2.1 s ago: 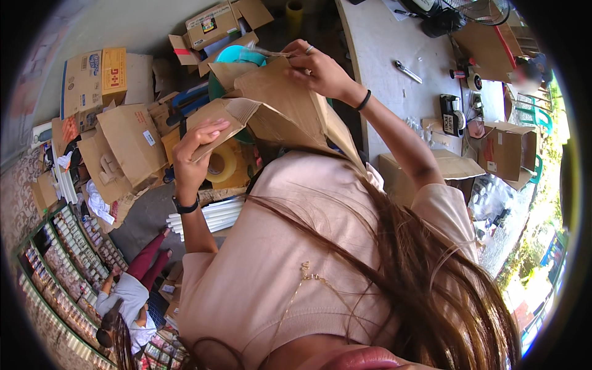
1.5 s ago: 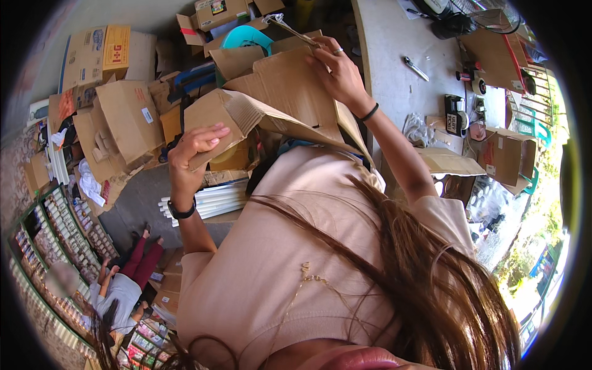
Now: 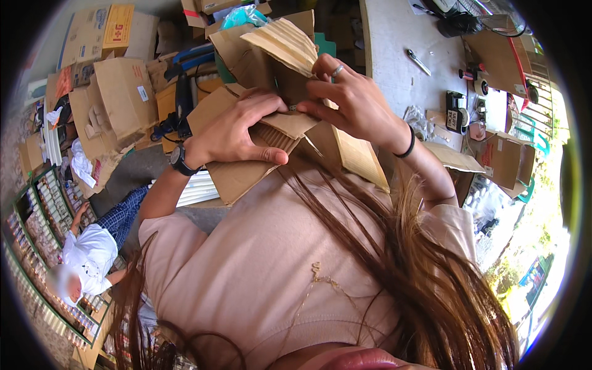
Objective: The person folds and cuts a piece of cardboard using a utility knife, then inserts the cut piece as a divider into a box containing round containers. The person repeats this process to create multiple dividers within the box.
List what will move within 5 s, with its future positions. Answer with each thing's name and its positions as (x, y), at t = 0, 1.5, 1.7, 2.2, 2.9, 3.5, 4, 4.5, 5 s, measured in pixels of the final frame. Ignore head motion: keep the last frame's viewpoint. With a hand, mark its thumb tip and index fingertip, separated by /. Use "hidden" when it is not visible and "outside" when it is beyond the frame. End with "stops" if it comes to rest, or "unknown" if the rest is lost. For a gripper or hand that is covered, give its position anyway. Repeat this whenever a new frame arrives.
brown cardboard panel: (291, 106) (433, 36) (447, 24) (271, 45) (325, 43) (335, 46) (317, 62) (307, 73) (313, 66)
large flattened cardboard sheet: (242, 153) (104, 161) (33, 293) (91, 263) (152, 141) (164, 112) stops
left hand: (286, 166)/(279, 115) (55, 151)/(62, 151) (53, 222)/(57, 231) (95, 259)/(100, 265) (140, 98)/(127, 97) (238, 64)/(224, 48) unknown
right hand: (304, 107)/(318, 98) (530, 66)/(523, 53) unknown

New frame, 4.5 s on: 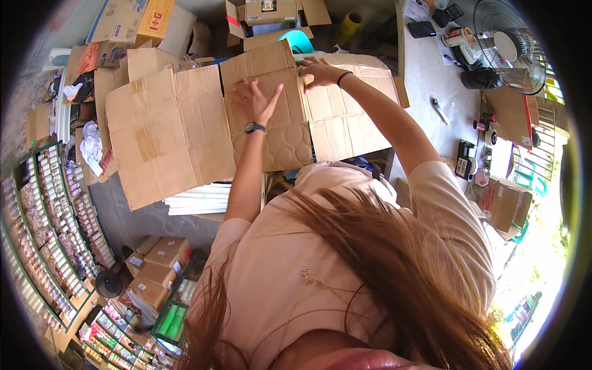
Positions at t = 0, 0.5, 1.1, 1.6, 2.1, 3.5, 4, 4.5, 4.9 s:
brown cardboard panel: (347, 111) (355, 106) (390, 96) (359, 118) (350, 122) (459, 123) (484, 90) (481, 97) (480, 116)
large flattened cardboard sheet: (204, 125) (201, 122) (195, 124) (159, 143) (167, 142) (303, 156) (303, 156) hidden hidden
left hand: (283, 89)/(250, 77) (297, 83)/(252, 74) (299, 84)/(251, 73) (243, 76)/(234, 70) (209, 110)/(201, 97) (445, 59)/(429, 54) (470, 46)/outside (490, 82)/(486, 70) (483, 100)/(487, 91)
right hand: (307, 95)/(298, 77) (305, 88)/(306, 87) (348, 117)/(351, 106) (431, 91)/(434, 76) (406, 94)/(415, 83) (483, 158)/(487, 155) (498, 123)/(502, 120) (473, 112)/(466, 105) (431, 119)/(433, 118)

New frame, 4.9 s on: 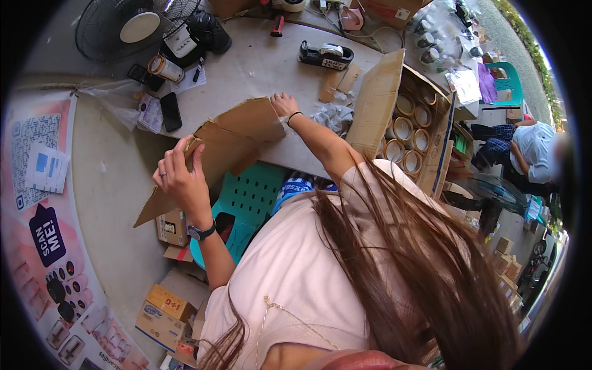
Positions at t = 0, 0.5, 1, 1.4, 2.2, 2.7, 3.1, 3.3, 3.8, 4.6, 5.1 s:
brown cardboard panel: (227, 143) (234, 124) (248, 134) (258, 139) (263, 143) (266, 145) (255, 139) (257, 139) stops
utility knife: hidden (324, 50) (347, 91) (351, 96) (303, 102) (298, 107) (290, 109) (288, 104) (298, 113) (284, 102) (287, 105)
left hand: (201, 145)/(187, 138) (216, 86)/(203, 77) (240, 91)/(232, 84) (248, 98)/(241, 86) (253, 104)/(242, 102) (252, 111)/(248, 104) (253, 103)/(250, 97) (255, 107)/(256, 99) (259, 107)/(260, 104) (258, 94)/(253, 89) (254, 86)/(248, 85)
right hand: (275, 105)/(274, 100) (316, 48)/(316, 55) (388, 102)/(361, 86) (377, 127)/(364, 109) (306, 133)/(314, 125) (304, 139)/(314, 127) (295, 140)/(307, 129) (293, 136)/(305, 131) (301, 145)/(319, 145) (288, 132)/(304, 133) (289, 134)/(304, 135)

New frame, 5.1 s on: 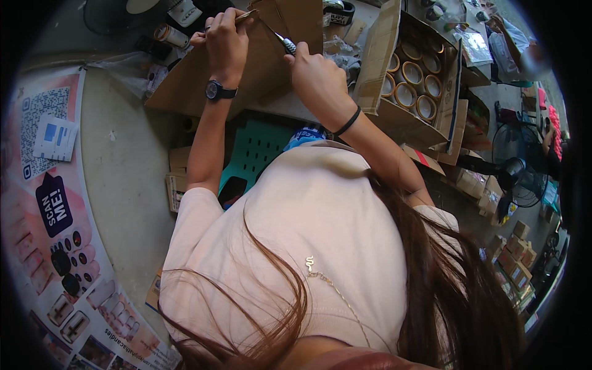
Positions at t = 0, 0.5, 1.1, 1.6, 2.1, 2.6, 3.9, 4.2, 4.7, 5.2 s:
brown cardboard panel: (259, 63) (263, 71) (261, 74) (264, 80) (265, 80) (265, 87) (266, 79) (278, 83) (274, 80) (274, 75)
utility knife: (288, 44) (283, 38) (290, 46) (293, 53) (290, 52) (286, 51) (292, 61) (299, 66) (310, 82) (298, 69)
left hand: (250, 18)/(245, 17) (257, 23)/(248, 22) (267, 17)/(254, 16) (277, 27)/(263, 26) (279, 25)/(263, 25) (286, 33)/(266, 34) (278, 32)/(263, 29) (290, 38)/(272, 33) (283, 33)/(270, 33) (281, 36)/(262, 31)
right hand: (288, 56)/(304, 59) (283, 50)/(297, 51) (290, 57)/(305, 58) (292, 64)/(307, 64) (300, 71)/(304, 63) (296, 76)/(298, 63) (295, 70)/(301, 68) (302, 78)/(305, 73) (310, 91)/(319, 93) (303, 86)/(308, 76)

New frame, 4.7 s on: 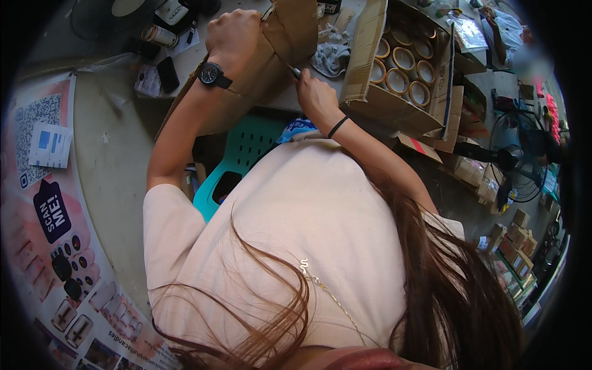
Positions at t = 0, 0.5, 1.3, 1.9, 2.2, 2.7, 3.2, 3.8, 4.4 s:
brown cardboard panel: (257, 72) (257, 67) (259, 65) (259, 57) (222, 73) (221, 98) (245, 66) (255, 66) (228, 52)
narrow cardboard strip: hidden hidden hidden hidden outside (201, 21) (183, 45) (168, 80) (168, 80)
utility knife: (296, 72) (283, 60) (287, 74) (291, 82) (293, 69) (299, 66) (294, 54) (313, 53) (301, 29)
left hand: (264, 25)/(251, 26) (262, 27)/(242, 25) (270, 28)/(248, 27) (264, 30)/(240, 31) (216, 9)/(190, 15) (168, 44)/(159, 50) (182, 71)/(185, 76) (213, 110)/(218, 103) (174, 54)/(156, 32)
right hand: (296, 81)/(306, 83) (289, 77)/(293, 67) (291, 81)/(293, 79) (290, 87)/(293, 84) (294, 76)/(301, 75) (302, 60)/(293, 67) (291, 66)/(296, 66) (291, 53)/(305, 49) (284, 36)/(290, 31)

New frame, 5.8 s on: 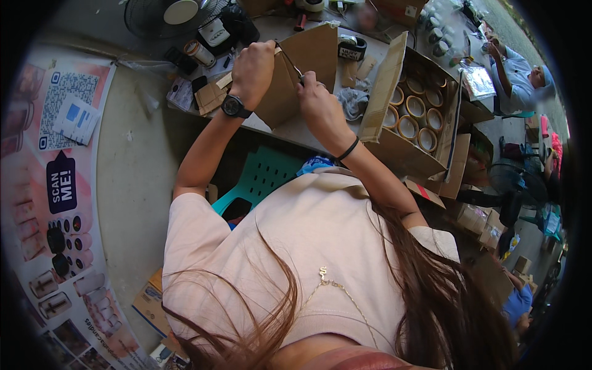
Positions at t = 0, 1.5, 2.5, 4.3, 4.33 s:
brown cardboard panel: (287, 79) (287, 82) (283, 86) (270, 74) (268, 74)
utility knife: (298, 74) (293, 72) (293, 79) (300, 98) (300, 97)
left hand: (269, 52)/(269, 52) (269, 55)/(271, 53) (279, 46)/(277, 45) (240, 20)/(231, 17) (232, 23)/(222, 19)
right hand: (299, 87)/(308, 85) (298, 94)/(303, 86) (296, 99)/(303, 93) (301, 105)/(307, 103) (301, 103)/(307, 102)

